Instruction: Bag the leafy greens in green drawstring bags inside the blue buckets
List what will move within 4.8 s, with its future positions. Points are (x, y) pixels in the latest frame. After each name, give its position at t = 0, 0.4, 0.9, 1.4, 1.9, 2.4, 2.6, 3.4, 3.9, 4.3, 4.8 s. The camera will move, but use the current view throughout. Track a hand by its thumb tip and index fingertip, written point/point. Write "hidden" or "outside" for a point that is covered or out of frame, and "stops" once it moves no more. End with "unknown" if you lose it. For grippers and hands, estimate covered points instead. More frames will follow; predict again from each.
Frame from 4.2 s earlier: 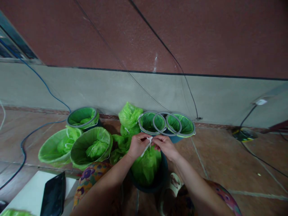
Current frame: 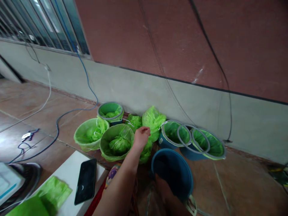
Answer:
empty green drawstring bag: (146, 151) (146, 151) (145, 148) (144, 146) (152, 147) (199, 161) (204, 162) (203, 180) (190, 196) (183, 213) outside
left hand: (151, 130)/(151, 131) (143, 124)/(143, 124) (135, 119)/(135, 118) (137, 119)/(137, 119) (159, 132)/(160, 124) (162, 147)/(169, 144) (161, 142)/(165, 136) (169, 169)/(170, 172) (179, 183)/(185, 183) (170, 188)/(175, 192) (218, 192)/(225, 191)
right hand: (154, 183)/(152, 174) (149, 163)/(146, 161) unknown

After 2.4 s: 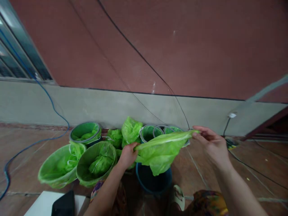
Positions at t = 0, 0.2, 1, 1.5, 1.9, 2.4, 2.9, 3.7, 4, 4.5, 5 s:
empty green drawstring bag: (161, 151) (164, 151) (166, 165) (159, 181) (158, 199) (182, 203) (180, 183) (170, 156) (185, 152) (165, 172) (177, 181)
left hand: (136, 150)/(141, 147) (133, 146)/(136, 140) (141, 166)/(143, 168) (144, 172)/(151, 171) (141, 180)/(147, 181) (170, 167)/(174, 165) (147, 159)/(152, 154) (128, 162)/(128, 153) (122, 149)/(120, 136) (135, 158)/(138, 148) (155, 162)/(156, 152)
right hand: (192, 133)/(192, 128) (208, 146)/(205, 143) (196, 182)/(182, 174) (169, 167)/(164, 159) (168, 165)/(165, 167) (185, 164)/(176, 160) (204, 162)/(199, 158) (231, 176)/(226, 170) (268, 190)/(256, 171) (189, 195)/(182, 180) (181, 159)/(171, 149)

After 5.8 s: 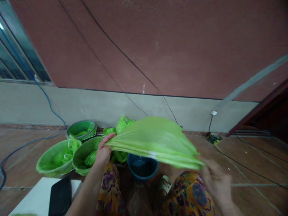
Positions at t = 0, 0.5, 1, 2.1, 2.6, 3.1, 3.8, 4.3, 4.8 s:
empty green drawstring bag: (155, 142) (129, 174) (122, 182) (98, 203) (103, 202) (124, 168) (131, 156) (128, 169) (118, 183)
left hand: (115, 146)/(115, 138) (94, 146)/(95, 144) (85, 161)/(95, 163) (70, 208)/(66, 203) (70, 202)/(68, 197) unknown
right hand: (200, 170)/(194, 163) outside outside (125, 174)/(128, 167) (129, 175)/(125, 178) (161, 145)/(158, 136) (173, 144)/(172, 143) (166, 143)/(166, 145) (144, 163)/(146, 168)

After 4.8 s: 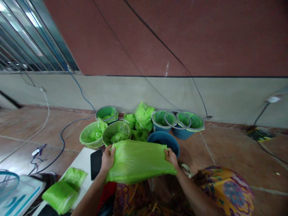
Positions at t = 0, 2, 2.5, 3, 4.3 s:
empty green drawstring bag: (140, 161) (166, 145) (165, 145) (169, 144) (170, 154)
left hand: (115, 148)/(114, 147) (164, 148)/(165, 147) (158, 144)/(159, 145) (157, 139)/(160, 141) (152, 151)/(154, 151)
right hand: (164, 148)/(166, 153) (170, 149)/(168, 143) (174, 147)/(170, 143) (173, 139)/(172, 134) (176, 143)/(170, 136)

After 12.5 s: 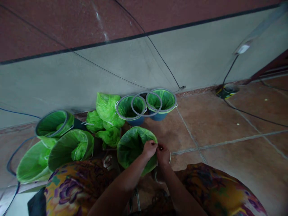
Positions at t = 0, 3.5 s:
left hand: (157, 145)/(157, 148) (140, 135)/(139, 138)
right hand: (157, 146)/(157, 145) (143, 132)/(144, 131)

